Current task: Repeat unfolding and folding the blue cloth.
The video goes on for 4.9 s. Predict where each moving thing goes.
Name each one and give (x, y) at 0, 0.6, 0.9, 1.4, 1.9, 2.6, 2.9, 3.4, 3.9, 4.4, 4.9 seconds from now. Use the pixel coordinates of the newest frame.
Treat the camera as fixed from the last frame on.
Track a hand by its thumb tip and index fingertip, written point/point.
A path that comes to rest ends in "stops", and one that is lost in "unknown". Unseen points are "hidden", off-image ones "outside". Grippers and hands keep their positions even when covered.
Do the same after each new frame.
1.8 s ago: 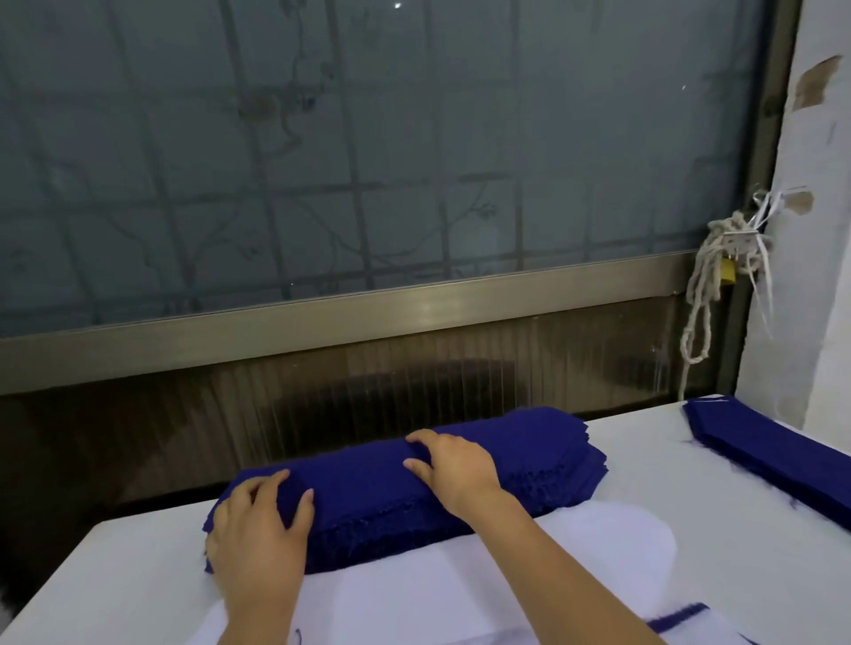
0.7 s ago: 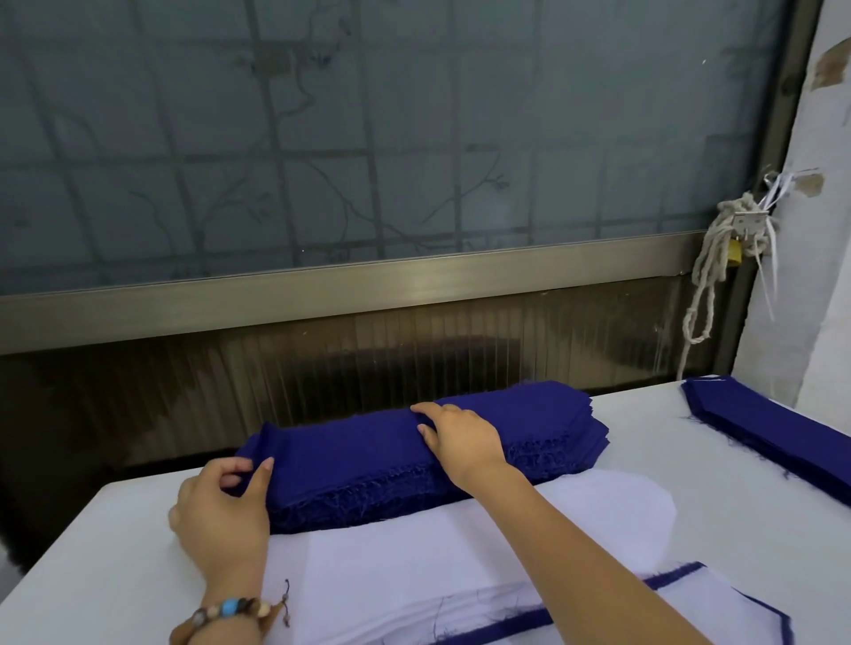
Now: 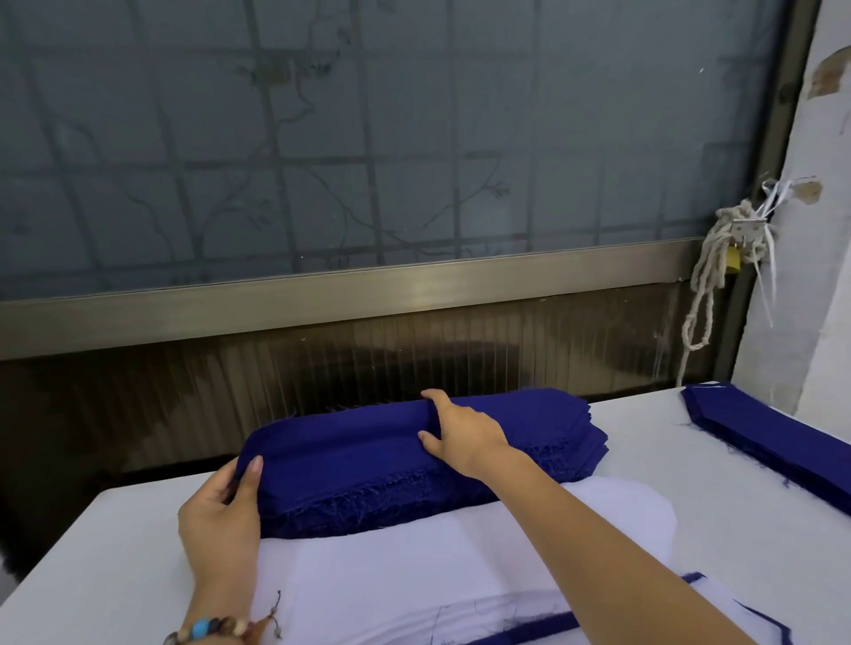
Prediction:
blue cloth panel: (399, 435) (408, 444) (410, 440) (414, 426) (431, 486) outside outside outside stops
left hand: (253, 458)/(242, 450) (257, 458)/(239, 457) (259, 459)/(243, 454) (246, 449)/(248, 459) (211, 514)/(211, 534) outside outside outside outside outside outside
right hand: (420, 429)/(424, 387) (550, 410)/(554, 404) (561, 408)/(568, 408) (573, 392)/(576, 388) (633, 434)/(631, 430) (732, 612)/(725, 613) (746, 613)/(734, 610) (734, 626)/(746, 638) (738, 636)/outside (745, 640)/(744, 606) (738, 635)/(730, 623)

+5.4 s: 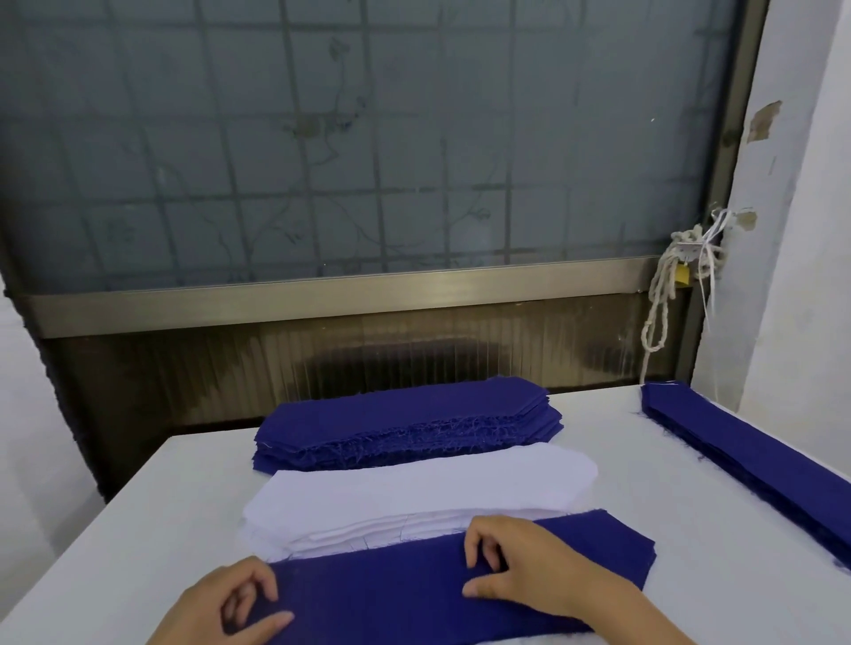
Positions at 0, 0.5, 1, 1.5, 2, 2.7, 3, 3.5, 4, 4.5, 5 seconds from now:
left hand: (290, 611)/(273, 587) (310, 524)/(305, 534) (371, 403)/(375, 396) (370, 399)/(356, 379) (367, 398)/(358, 385) (366, 401)/(359, 385) (368, 403)/(366, 392) (366, 398)/(363, 406) (362, 403)/(360, 393) (359, 400)/(354, 403) (332, 397)/(321, 402)
right hand: (456, 589)/(468, 563) (447, 502)/(447, 511) (419, 402)/(413, 397) (415, 393)/(419, 372) (416, 393)/(417, 370) (418, 393)/(416, 375) (420, 394)/(416, 383) (420, 394)/(425, 394) (417, 397)/(423, 388) (420, 400)/(426, 387) (421, 393)/(429, 391)

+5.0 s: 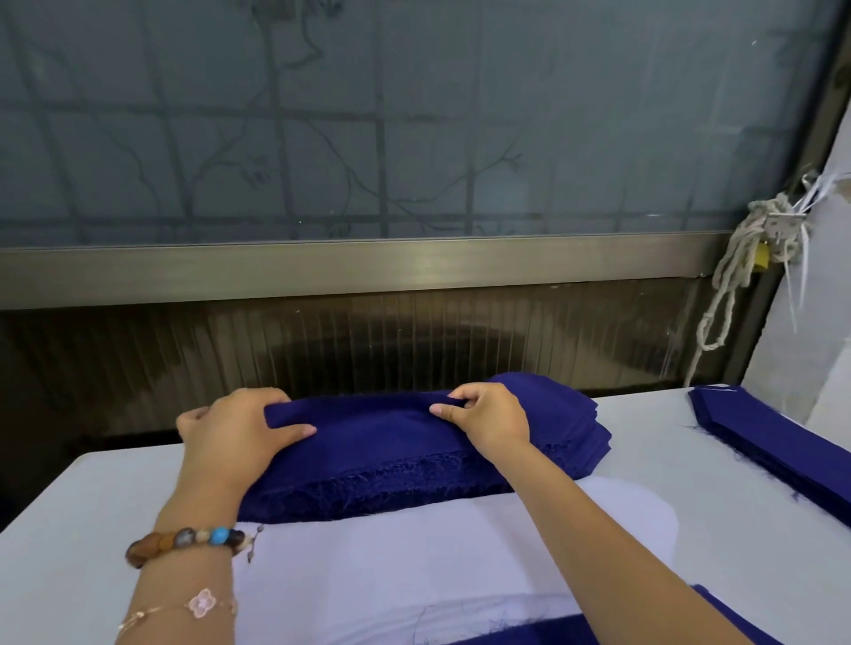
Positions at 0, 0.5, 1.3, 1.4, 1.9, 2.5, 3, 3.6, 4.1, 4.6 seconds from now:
blue cloth panel: (388, 427) (403, 421) (397, 427) (394, 427) (412, 403) (450, 580) outside outside outside outside
left hand: (310, 409)/(294, 418) (286, 438)/(278, 435) (240, 428)/(244, 429) (239, 427)/(244, 429) (227, 399)/(223, 388) (173, 643)/(195, 605) outside outside outside outside
right hand: (431, 402)/(441, 398) (514, 402)/(518, 401) (550, 389)/(556, 390) (545, 388)/(545, 393) (599, 379)/(594, 369) (715, 549)/(696, 557) (746, 592)/(739, 614) (732, 627)/(722, 643) (719, 640)/outside (721, 640)/(723, 619)

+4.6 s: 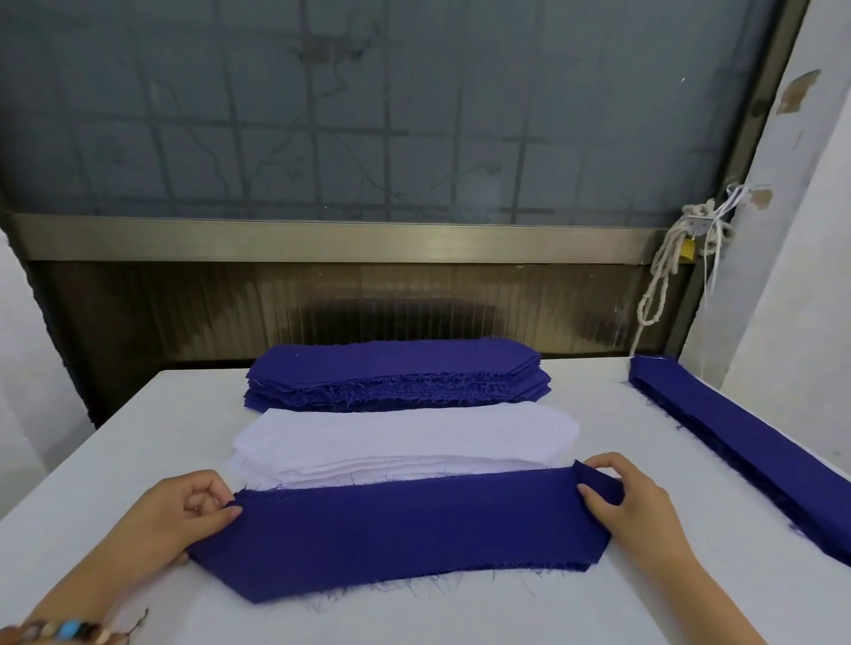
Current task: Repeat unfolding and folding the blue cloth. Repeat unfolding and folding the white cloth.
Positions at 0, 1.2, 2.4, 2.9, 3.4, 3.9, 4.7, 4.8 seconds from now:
left hand: (236, 512)/(224, 519) (273, 529)/(259, 513) (362, 421)/(360, 391) (356, 424)/(348, 396) (361, 425)/(352, 415) (351, 411)/(347, 408) (346, 446)/(343, 441) (340, 442)/(343, 433)
right hand: (583, 491)/(582, 475) (547, 514)/(535, 499) (408, 427)/(417, 397) (407, 427)/(412, 405) (407, 427)/(412, 405) (408, 431)/(411, 407) (408, 430)/(413, 399) (408, 429)/(413, 400)

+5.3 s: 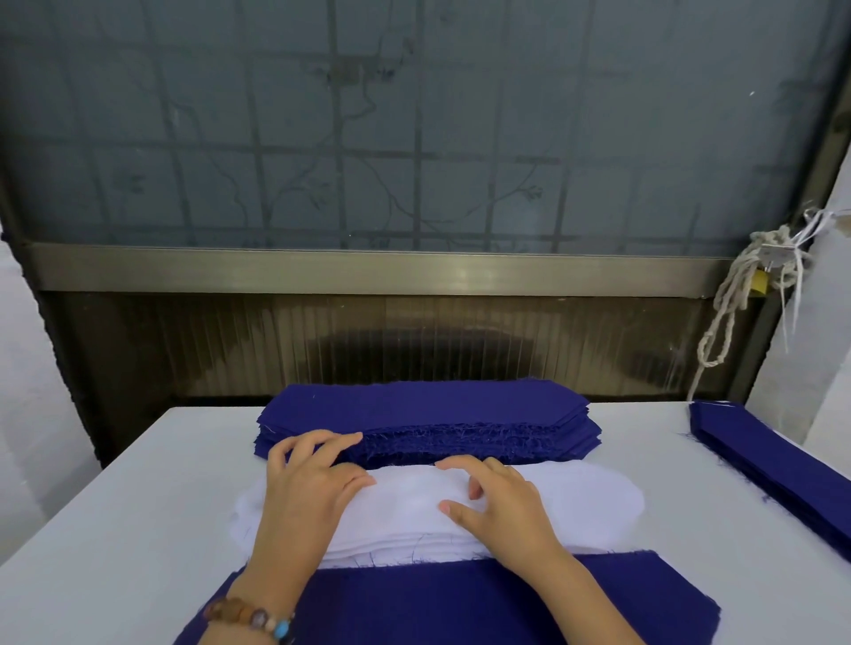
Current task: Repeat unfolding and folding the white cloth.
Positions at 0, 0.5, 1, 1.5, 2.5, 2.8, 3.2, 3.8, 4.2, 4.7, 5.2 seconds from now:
white cloth panel: (425, 499) (427, 500) (436, 498) (445, 498) (440, 496) (438, 475) (430, 580) (437, 604) stops
left hand: (369, 471)/(365, 484) (374, 485)/(363, 479) (369, 487)/(362, 489) (368, 494)/(360, 493) (300, 474)/(292, 470) (275, 444)/(269, 449) (256, 568)/(243, 578) (243, 587)/(255, 550) (252, 605)/(259, 563) (228, 601)/(238, 592) (217, 610)/(232, 597)
right hand: (438, 497)/(435, 457) (440, 496)/(447, 472) (522, 471)/(532, 470) (563, 467)/(595, 465) (585, 484)/(600, 478) (619, 472)/(625, 468) (625, 567)/(644, 578) (638, 577)/(682, 606) (640, 590)/(656, 594) (668, 585)/(672, 570) (673, 576)/(665, 580)

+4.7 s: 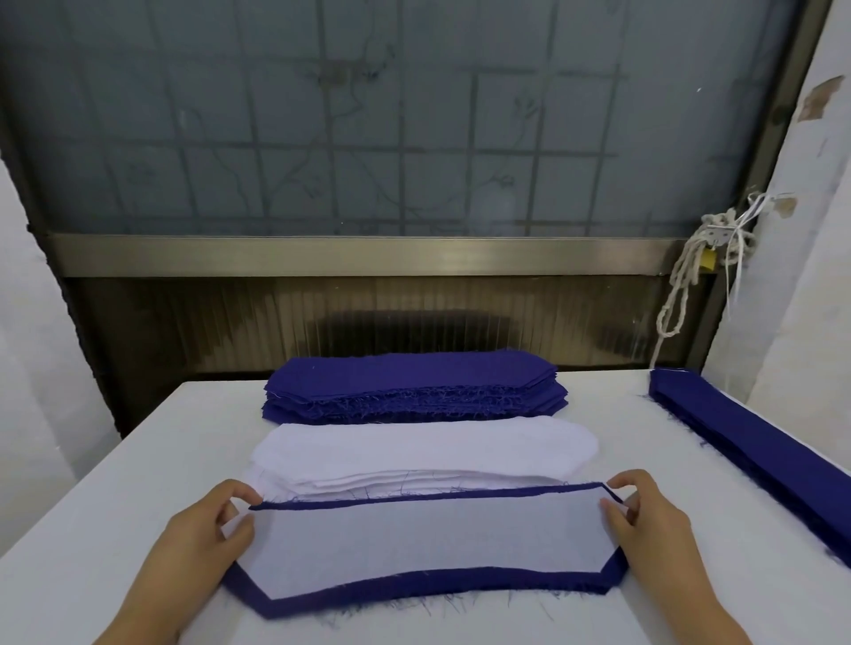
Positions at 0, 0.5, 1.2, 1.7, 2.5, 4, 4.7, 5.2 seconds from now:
left hand: (249, 524)/(257, 516) (240, 533)/(252, 520) (277, 548)/(278, 531) (313, 471)/(318, 463) (373, 431)/(380, 414) (371, 466)/(365, 443) (362, 434)/(366, 426) (374, 426)/(355, 446)
right hand: (608, 506)/(612, 493) (613, 498)/(606, 501) (565, 527)/(564, 523) (540, 468)/(532, 472) (430, 436)/(428, 414) (433, 433)/(431, 408) (436, 431)/(432, 400) (437, 431)/(429, 402)

